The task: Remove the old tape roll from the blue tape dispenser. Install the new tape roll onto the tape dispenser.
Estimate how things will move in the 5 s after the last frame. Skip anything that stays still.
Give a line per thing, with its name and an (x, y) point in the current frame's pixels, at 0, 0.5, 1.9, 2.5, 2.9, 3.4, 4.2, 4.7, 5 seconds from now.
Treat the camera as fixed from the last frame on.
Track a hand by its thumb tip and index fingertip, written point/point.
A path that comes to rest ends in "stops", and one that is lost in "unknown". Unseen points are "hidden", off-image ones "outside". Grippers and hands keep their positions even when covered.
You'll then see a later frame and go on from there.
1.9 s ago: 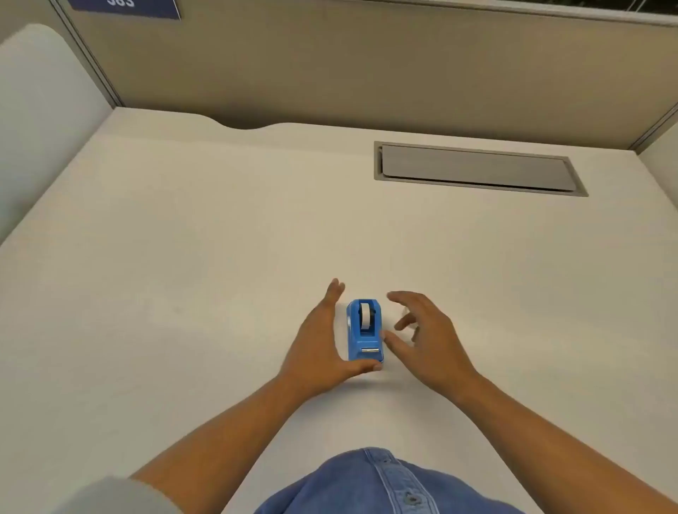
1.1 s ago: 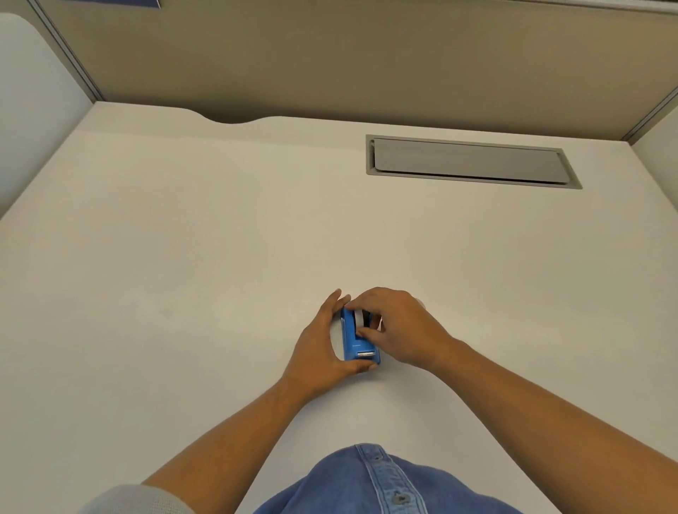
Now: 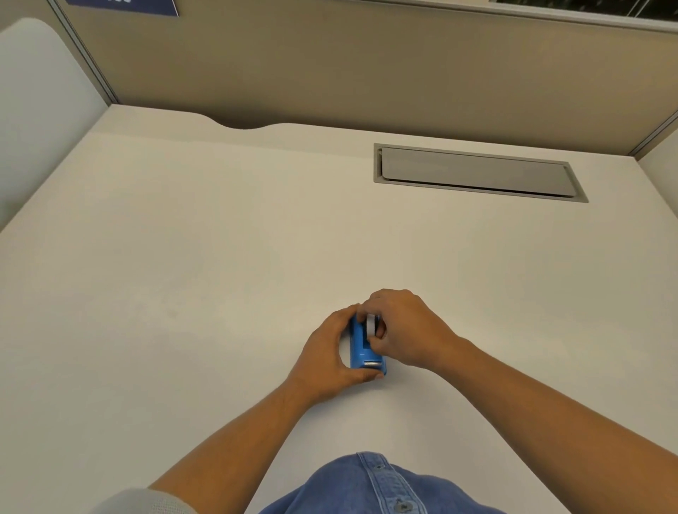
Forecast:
white tape roll: (371, 325) (371, 309) (411, 381) (420, 362) (432, 357) (434, 360) stops
black tape spindle: (371, 326) (367, 310) (395, 372) (386, 362) (379, 357) stops
left hand: (385, 372)/(365, 308) (385, 374)/(363, 309) (398, 377)/(400, 356) (388, 375)/(382, 346) (379, 365)/(378, 346) (373, 371)/(374, 347) stops
right hand: (374, 335)/(357, 324) (375, 324)/(359, 311) (400, 400)/(410, 366) (407, 377)/(420, 335) (420, 372)/(433, 342) (429, 373)/(431, 349) (422, 358)/(441, 343) (404, 332)/(422, 299) (409, 329)/(418, 304)

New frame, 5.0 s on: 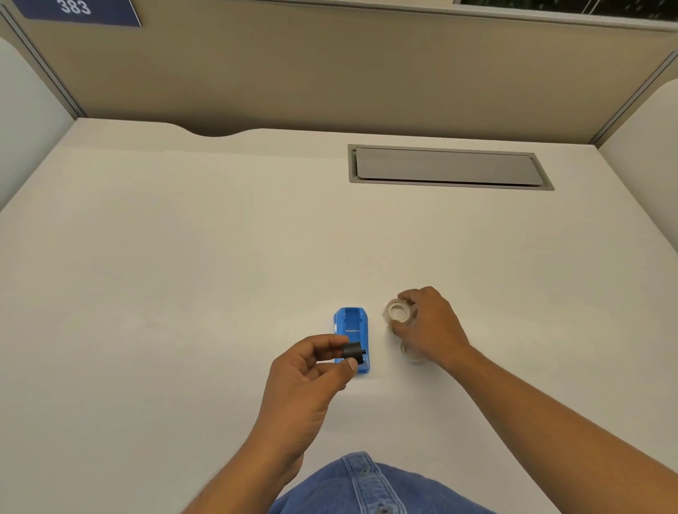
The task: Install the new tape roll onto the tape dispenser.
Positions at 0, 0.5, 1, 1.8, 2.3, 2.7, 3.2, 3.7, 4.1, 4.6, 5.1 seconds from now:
clear beige tape roll: (399, 312) (405, 318) (406, 356) (382, 361) (375, 363) (368, 343) (356, 323) stops
black tape spindle: (354, 352) (358, 351) (366, 357) (379, 359) (371, 362) (363, 345) (352, 324) stops
left hand: (353, 365)/(350, 341) (360, 367)/(352, 342) (369, 374)/(357, 346) (375, 366)/(379, 348) (364, 361)/(368, 350) (352, 345)/(359, 336) (344, 322)/(347, 316) (340, 318)/(341, 311) (341, 316)/(341, 311) (354, 362)/(343, 303) (354, 364)/(347, 304)
right hand: (391, 323)/(399, 298) (399, 319)/(406, 304) (402, 369)/(403, 334) (386, 377)/(389, 342) (387, 362)/(382, 349) (376, 343)/(372, 338) (364, 322)/(362, 321) (363, 332)/(360, 317) (354, 336)/(356, 302) (351, 335)/(354, 304) (357, 336)/(353, 317)

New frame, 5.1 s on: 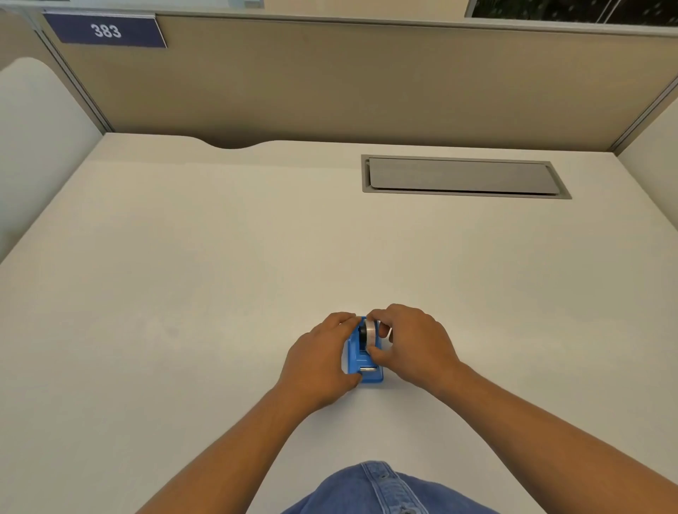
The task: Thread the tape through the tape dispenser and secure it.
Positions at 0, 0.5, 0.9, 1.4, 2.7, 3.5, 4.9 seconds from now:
left hand: (367, 373)/(360, 313) (372, 333)/(375, 319) (368, 329)/(372, 328) (369, 323)/(366, 317) (368, 328)/(365, 328) (368, 335)/(366, 338) (366, 338)/(361, 318)
right hand: (370, 345)/(367, 326) (364, 345)/(365, 326) (371, 355)/(367, 320) (373, 325)/(369, 321) (365, 338)/(373, 316) (368, 331)/(371, 316) (364, 347)/(364, 318)

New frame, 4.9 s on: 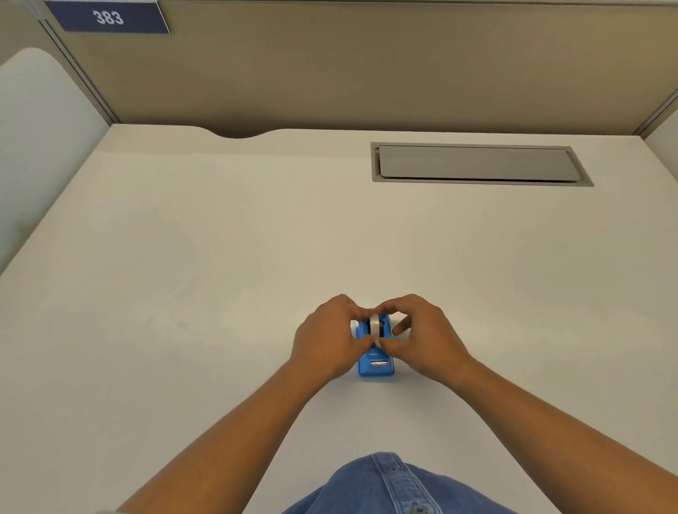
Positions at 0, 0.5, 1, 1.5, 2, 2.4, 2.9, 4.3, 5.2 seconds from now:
left hand: (376, 332)/(371, 311) (372, 323)/(373, 311) (367, 325)/(374, 322) (366, 324)/(372, 324) (375, 320)/(373, 319) (371, 329)/(372, 327) (365, 322)/(373, 320) (379, 371)/(366, 298) (380, 367)/(369, 309)
right hand: (375, 341)/(375, 311) (371, 340)/(375, 313) (376, 344)/(375, 315) (374, 340)/(373, 307) (375, 340)/(371, 313) (372, 341)/(372, 311) (371, 340)/(372, 310) (382, 320)/(381, 326) (389, 351)/(388, 354)

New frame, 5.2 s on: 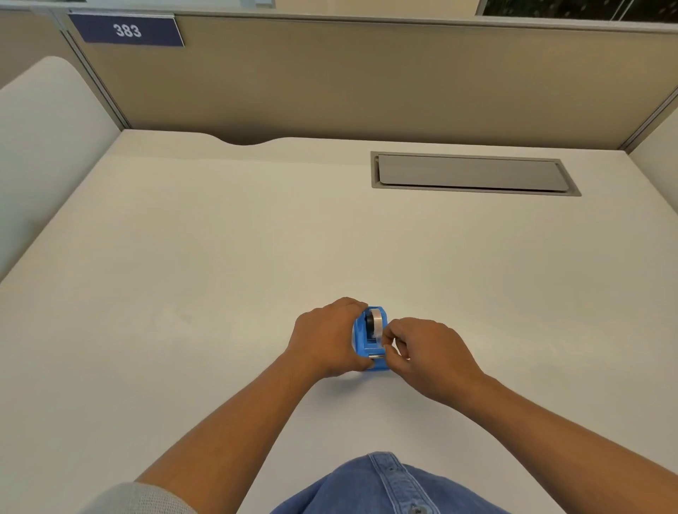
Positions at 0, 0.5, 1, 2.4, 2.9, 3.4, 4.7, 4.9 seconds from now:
left hand: (378, 360)/(367, 305) (379, 360)/(367, 303) (382, 356)/(368, 295) (383, 354)/(368, 295) (379, 352)/(367, 293) (384, 352)/(369, 295) (384, 335)/(367, 288) (379, 306)/(370, 293)
right hand: (387, 343)/(386, 346) (383, 364)/(384, 365) (385, 373)/(388, 368) (380, 362)/(377, 344) (400, 349)/(385, 354) (381, 350)/(373, 333) (395, 344)/(385, 339) (393, 346)/(383, 338)

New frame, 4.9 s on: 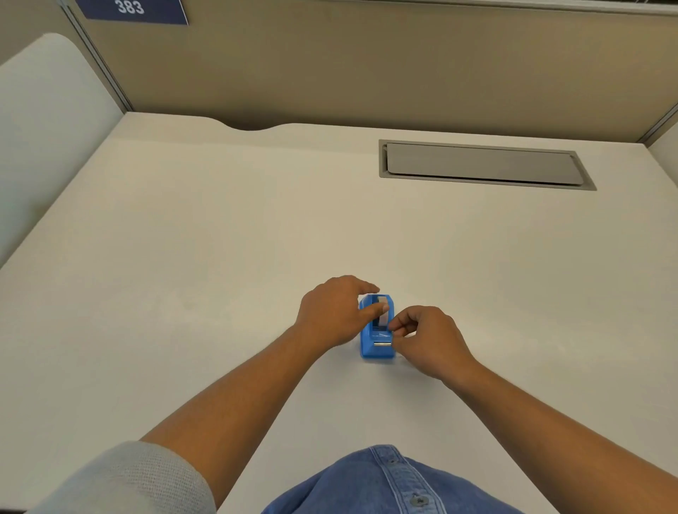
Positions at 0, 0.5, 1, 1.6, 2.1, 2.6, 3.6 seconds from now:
left hand: (385, 300)/(376, 285) (381, 289)/(374, 292) (380, 290)/(374, 292) (373, 350)/(374, 291) (377, 350)/(375, 291) stops
right hand: (398, 340)/(387, 331) (393, 333)/(390, 337) (389, 335)/(382, 322) (385, 337)/(381, 333) (389, 359)/(390, 356) (388, 358)/(392, 356) (396, 396)/(387, 359)

